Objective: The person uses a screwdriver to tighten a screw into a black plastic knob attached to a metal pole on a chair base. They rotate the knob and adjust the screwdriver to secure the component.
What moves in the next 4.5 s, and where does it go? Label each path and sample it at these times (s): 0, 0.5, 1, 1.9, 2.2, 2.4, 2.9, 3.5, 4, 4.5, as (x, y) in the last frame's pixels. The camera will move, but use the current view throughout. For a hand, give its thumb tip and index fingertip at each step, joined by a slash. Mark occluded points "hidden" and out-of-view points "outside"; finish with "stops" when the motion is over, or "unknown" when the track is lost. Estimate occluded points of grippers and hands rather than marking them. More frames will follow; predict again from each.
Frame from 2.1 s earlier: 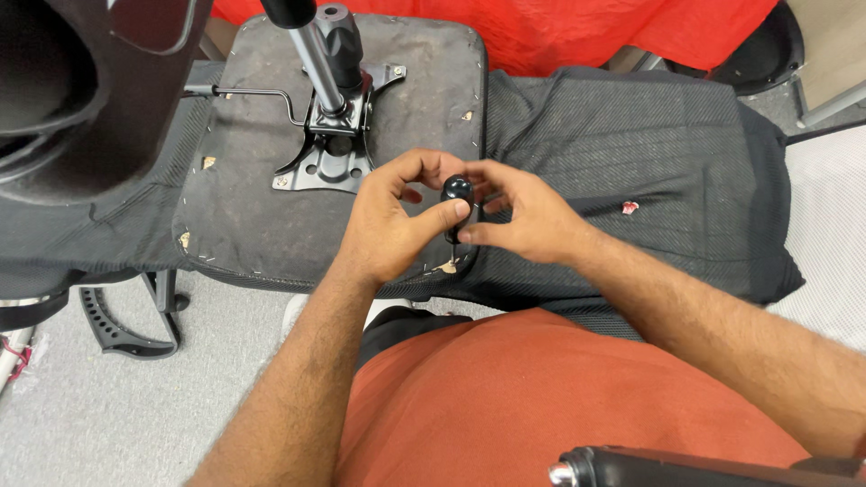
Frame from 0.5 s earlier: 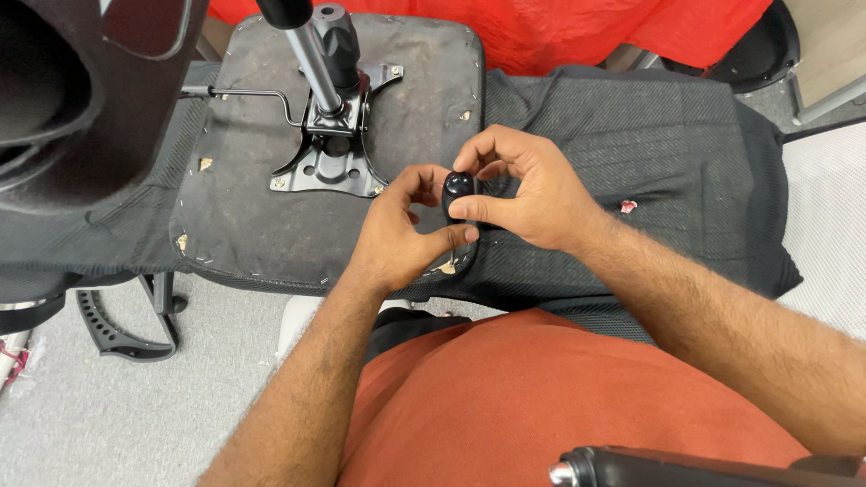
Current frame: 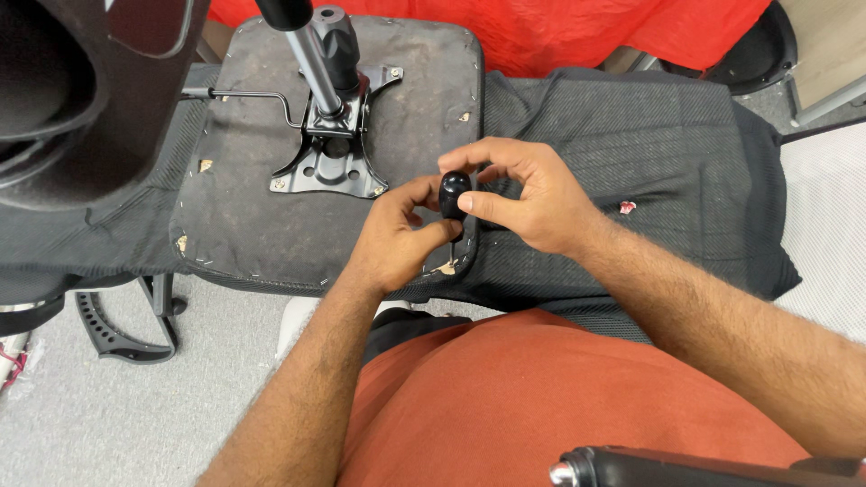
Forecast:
left hand: (458, 230)/(459, 194) (467, 236)/(448, 200) (462, 240)/(452, 195) (462, 229)/(437, 176) (438, 221)/(436, 184) (438, 223)/(441, 185) (468, 224)/(454, 194) (473, 221)/(449, 182) (452, 199)/(458, 167) (455, 205)/(455, 179)
right hand: (461, 200)/(444, 164) (452, 222)/(461, 179) (456, 214)/(449, 186) (450, 222)/(448, 169) (477, 225)/(436, 183) (450, 254)/(437, 236) (447, 261)/(446, 229) (449, 249)/(447, 228) (449, 249)/(444, 232) (446, 257)/(450, 225)

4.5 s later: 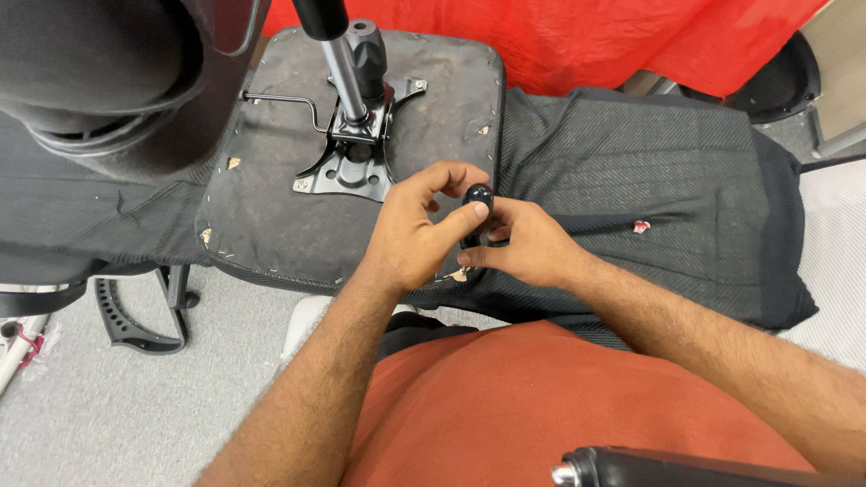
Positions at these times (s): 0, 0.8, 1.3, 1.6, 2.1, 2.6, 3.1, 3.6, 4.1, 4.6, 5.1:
left hand: (479, 210)/(480, 185) (485, 211)/(473, 186) (498, 221)/(478, 150) (496, 217)/(484, 157) (496, 221)/(483, 163) (484, 217)/(487, 192) (501, 226)/(477, 199) (493, 233)/(481, 169) (479, 237)/(472, 194) (481, 254)/(478, 210) (474, 249)/(469, 235)
right hand: (463, 260)/(469, 229) (461, 264)/(461, 223) (468, 248)/(469, 230) (461, 260)/(467, 229) (470, 249)/(468, 238) (473, 261)/(463, 227) (465, 261)/(469, 237) (470, 258)/(465, 236) (492, 251)/(468, 163) (482, 218)/(478, 194) (484, 214)/(471, 172)

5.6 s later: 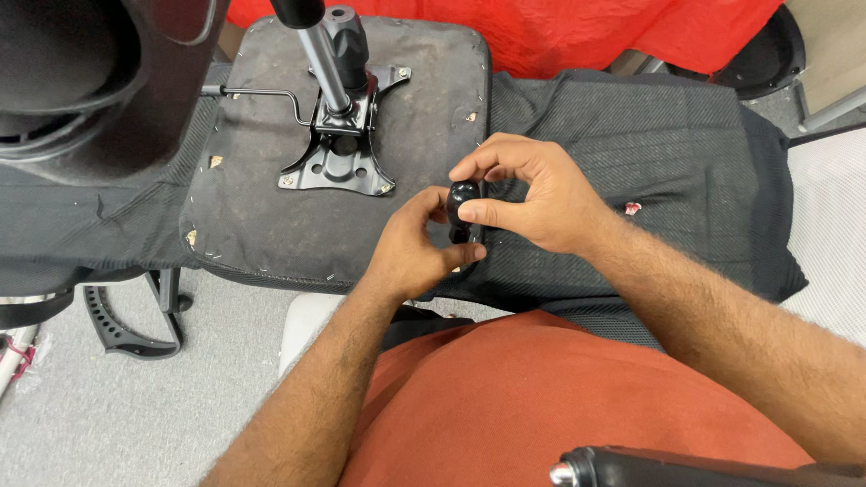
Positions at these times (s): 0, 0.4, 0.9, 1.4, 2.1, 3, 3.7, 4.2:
black-handled screwdriver: (463, 211) (468, 210) (470, 213) (464, 205) (471, 214) (473, 210) (477, 215) (496, 217)
left hand: (484, 256)/(465, 209) (477, 249)/(465, 225) (484, 252)/(471, 220) (484, 241)/(468, 213) (487, 249)/(473, 221) (494, 234)/(466, 193) (488, 238)/(489, 181) (500, 231)/(486, 201)
right hand: (466, 212)/(457, 181) (468, 223)/(465, 166) (460, 228)/(461, 196) (479, 220)/(465, 153) (467, 233)/(475, 191) (478, 227)/(483, 171) (476, 256)/(469, 233) (476, 264)/(474, 230)

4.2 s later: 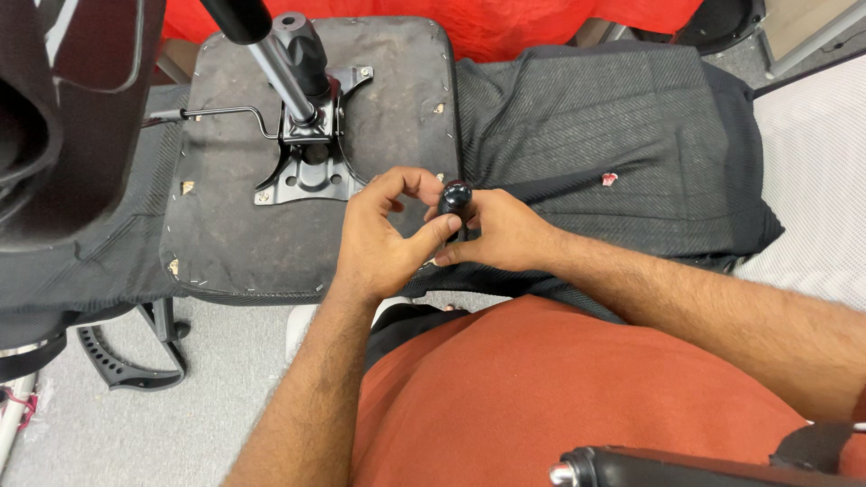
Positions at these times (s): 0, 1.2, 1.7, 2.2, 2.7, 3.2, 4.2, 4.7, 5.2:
black-handled screwdriver: (453, 211) (441, 214) (431, 211) (426, 216) (434, 213) (439, 215) (432, 213) (442, 211) (432, 212)
left hand: (457, 225)/(440, 197) (465, 229)/(437, 193) (437, 226)/(446, 178) (457, 227)/(415, 194) (452, 227)/(438, 179) (440, 221)/(433, 194) (434, 215)/(438, 175) (453, 217)/(433, 190) (434, 213)/(436, 175)

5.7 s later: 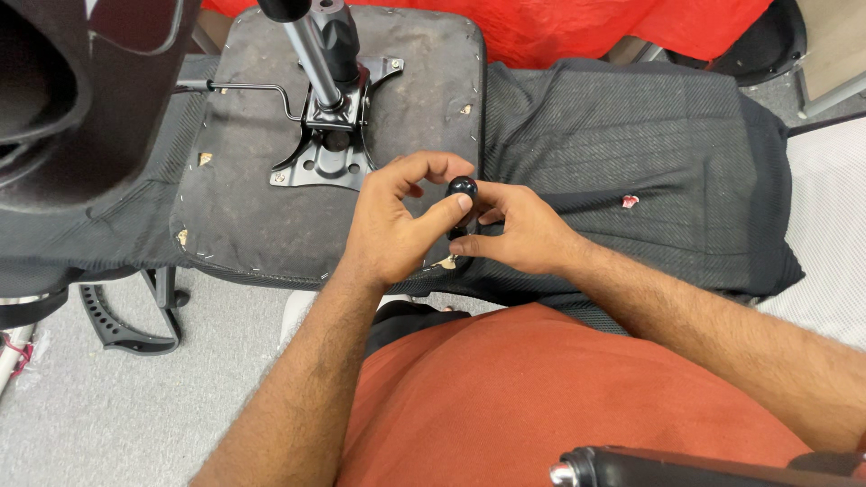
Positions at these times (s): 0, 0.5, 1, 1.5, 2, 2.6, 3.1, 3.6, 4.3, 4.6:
left hand: (464, 203)/(464, 175) (482, 207)/(470, 172) (478, 210)/(472, 175) (483, 215)/(467, 164) (474, 218)/(470, 176) (480, 219)/(464, 181) (489, 230)/(453, 172) (473, 210)/(464, 185) (470, 212)/(453, 187) (449, 207)/(457, 174)
right hand: (455, 249)/(449, 213) (455, 246)/(453, 224) (456, 248)/(450, 222) (459, 249)/(460, 230) (457, 251)/(450, 229) (453, 254)/(451, 228) (452, 254)/(456, 236) (454, 258)/(451, 223) (447, 256)/(447, 222) (456, 250)/(441, 217)

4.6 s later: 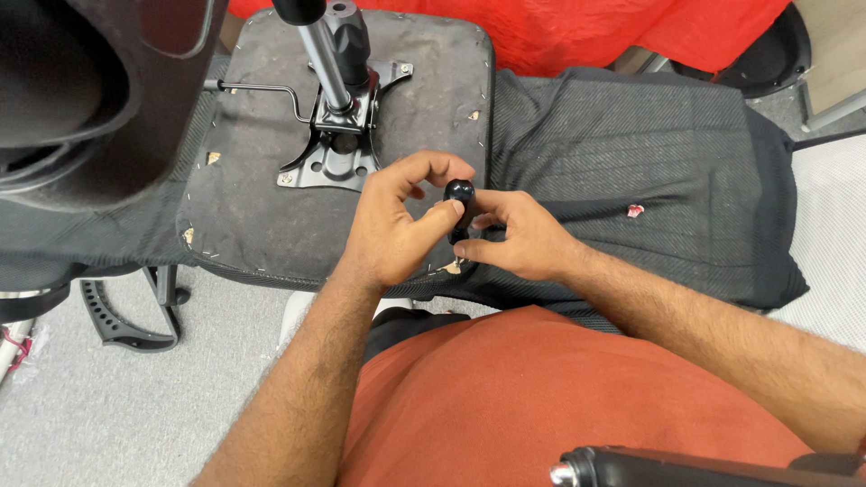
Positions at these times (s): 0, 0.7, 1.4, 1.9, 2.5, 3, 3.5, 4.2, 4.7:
black-handled screwdriver: (459, 211) (463, 212) (464, 212) (464, 211) (468, 208) (501, 151) (490, 141) (472, 139) (464, 140)
left hand: (454, 209)/(462, 177) (469, 211)/(468, 182) (480, 213)/(474, 180) (474, 211)/(472, 173) (463, 193)/(479, 165) (487, 155)/(521, 113) (482, 145)/(509, 105) (490, 137)/(495, 108) (485, 136)/(490, 112)
right hand: (459, 252)/(445, 219) (452, 252)/(450, 218) (452, 253)/(457, 216) (459, 245)/(458, 225) (465, 236)/(455, 214) (494, 180)/(486, 157) (481, 170)/(475, 154) (467, 176)/(473, 156) (454, 174)/(454, 157)

